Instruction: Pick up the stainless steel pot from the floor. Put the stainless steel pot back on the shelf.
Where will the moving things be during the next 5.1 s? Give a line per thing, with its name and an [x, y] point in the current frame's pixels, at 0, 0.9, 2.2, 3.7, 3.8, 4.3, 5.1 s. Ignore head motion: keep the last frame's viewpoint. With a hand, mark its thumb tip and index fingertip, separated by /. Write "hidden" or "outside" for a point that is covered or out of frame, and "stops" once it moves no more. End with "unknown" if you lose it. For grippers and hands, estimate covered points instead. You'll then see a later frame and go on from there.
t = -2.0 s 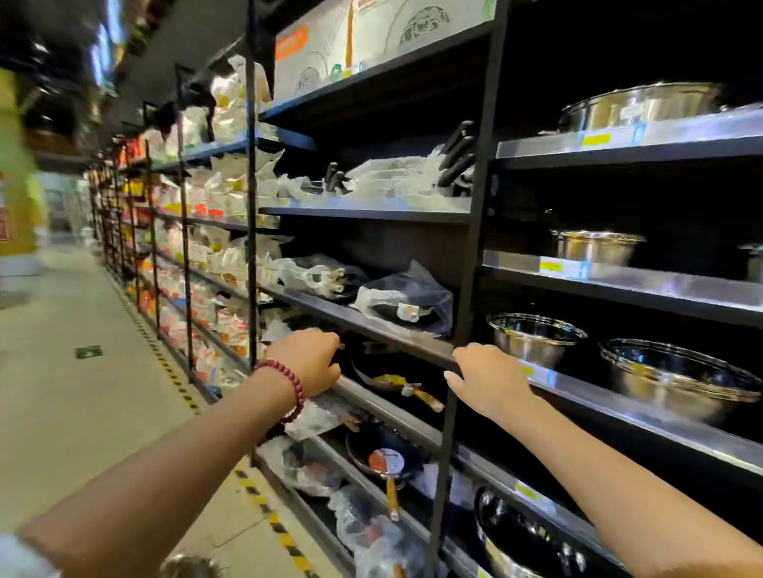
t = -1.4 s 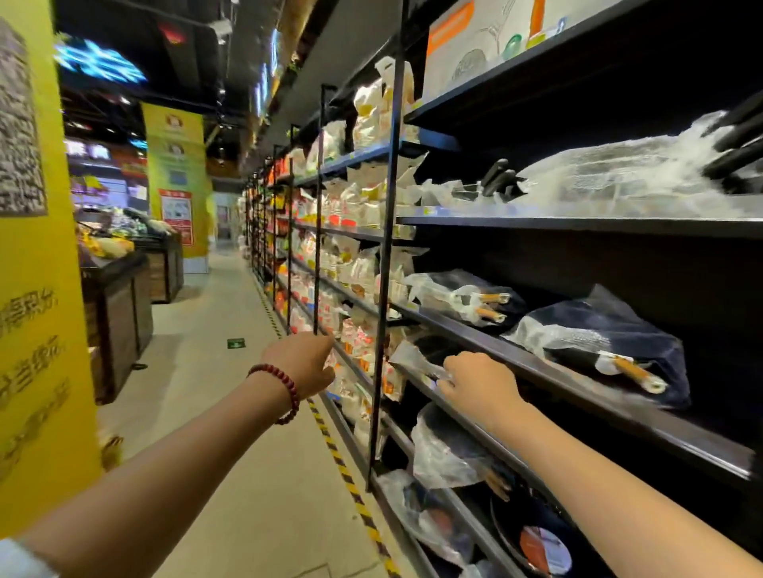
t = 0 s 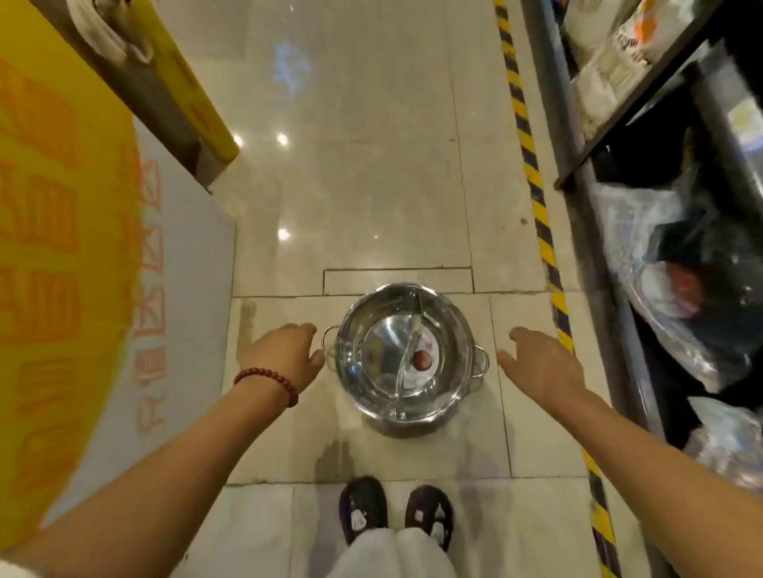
right hand: [499, 341]/[512, 335] [492, 365]/[492, 370] unknown

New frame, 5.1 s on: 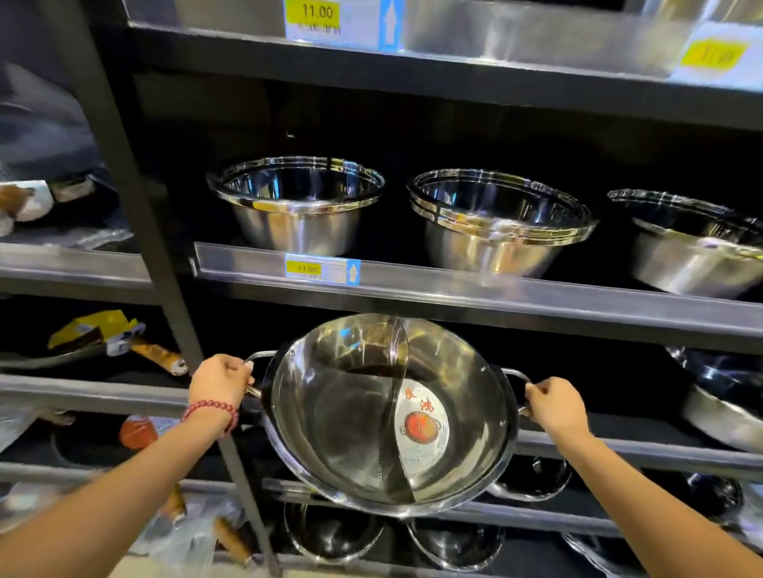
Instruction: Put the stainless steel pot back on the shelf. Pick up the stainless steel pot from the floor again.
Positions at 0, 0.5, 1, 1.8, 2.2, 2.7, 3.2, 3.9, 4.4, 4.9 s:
divided stainless steel pot with two handles: [391, 412] [395, 399] [390, 386] [382, 384] [371, 367] [369, 360] [357, 349] [345, 352] [345, 352] hidden
left hand: [249, 360]/[253, 377] [253, 359]/[262, 381] [260, 352]/[257, 353] [286, 376]/[279, 396] [285, 361]/[283, 384] [303, 378]/[290, 392] [289, 360]/[284, 376] [296, 356]/[278, 350] [487, 391]/[475, 367] outside
right hand: [529, 386]/[534, 413] [509, 375]/[509, 400] [502, 378]/[499, 387] [493, 391]/[495, 412] [473, 378]/[474, 392] [460, 382]/[462, 397] [432, 374]/[433, 384] [443, 380]/[453, 390] [656, 469]/[656, 457] unknown

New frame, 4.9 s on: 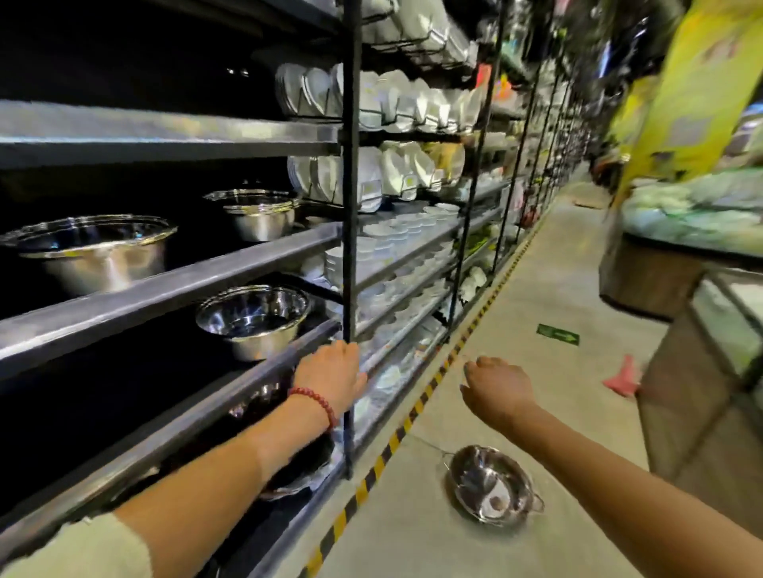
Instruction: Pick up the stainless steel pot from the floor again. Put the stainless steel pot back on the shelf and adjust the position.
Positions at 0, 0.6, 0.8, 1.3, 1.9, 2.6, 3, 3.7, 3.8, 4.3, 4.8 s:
divided stainless steel pot with two handles: [490, 485] [490, 485] [490, 485] [490, 485] [490, 485] [489, 482] [491, 457] [505, 315] [508, 297] [494, 235] [432, 246]
left hand: [365, 369]/[352, 358] [539, 349]/[526, 337] [540, 316]/[530, 306] [531, 320]/[523, 315] [479, 419]/[470, 415] [441, 460]/[435, 464] [441, 435]/[436, 440] [454, 298]/[451, 307] [455, 280]/[454, 291] [430, 223]/[435, 236] [369, 251]/[387, 264]
right hand: [463, 375]/[466, 365] [633, 376]/[641, 374] [620, 340]/[629, 340] [589, 338]/[595, 341] [549, 438]/[556, 444] [543, 506]/[545, 509] [547, 474]/[548, 476] [565, 311]/[565, 317] [569, 291]/[569, 298] [544, 223]/[550, 226] [457, 223]/[468, 225]

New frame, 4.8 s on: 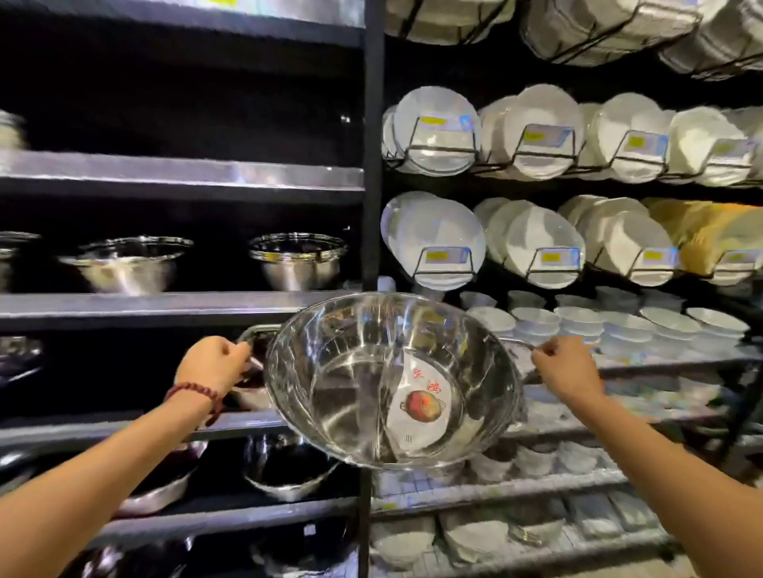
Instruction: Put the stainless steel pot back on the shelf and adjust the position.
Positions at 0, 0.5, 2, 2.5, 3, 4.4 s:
divided stainless steel pot with two handles: [392, 379] [137, 392] [109, 397] [117, 402] [118, 401] [137, 390]
left hand: [244, 343]/[245, 374] outside outside [8, 385]/[3, 396] [19, 380]/[13, 394] [49, 390]/[43, 393]
right hand: [540, 358]/[548, 373] [297, 335]/[294, 351] [204, 362]/[206, 373] [203, 372]/[210, 374] [193, 370]/[202, 375] [193, 382]/[183, 389]

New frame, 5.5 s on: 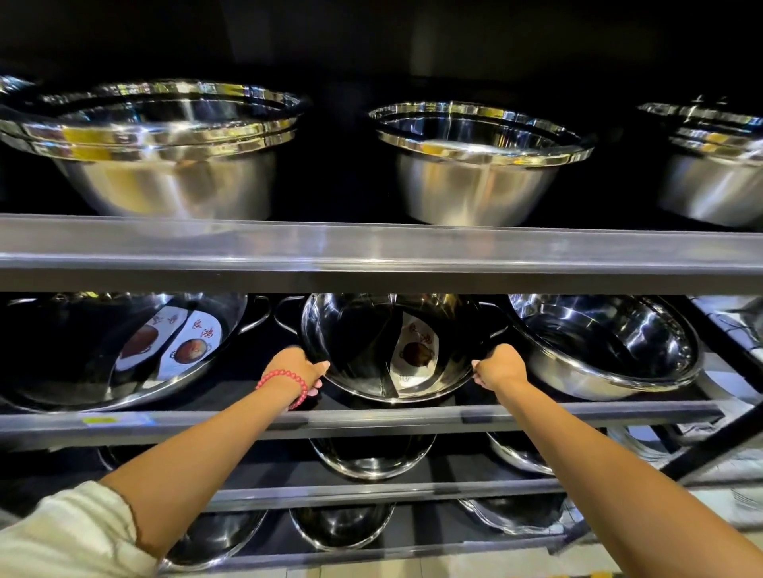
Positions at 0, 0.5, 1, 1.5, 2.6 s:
divided stainless steel pot with two handles: [119, 348] [119, 348] [119, 348] [119, 348] [93, 348]
left hand: [326, 362]/[318, 376] [323, 354]/[306, 372] [204, 348]/[191, 339] [16, 362]/[0, 355] [10, 372]/outside
right hand: [476, 365]/[475, 369] [480, 352]/[487, 368] [361, 337]/[371, 331] [209, 346]/[211, 364] [189, 355]/[190, 374]

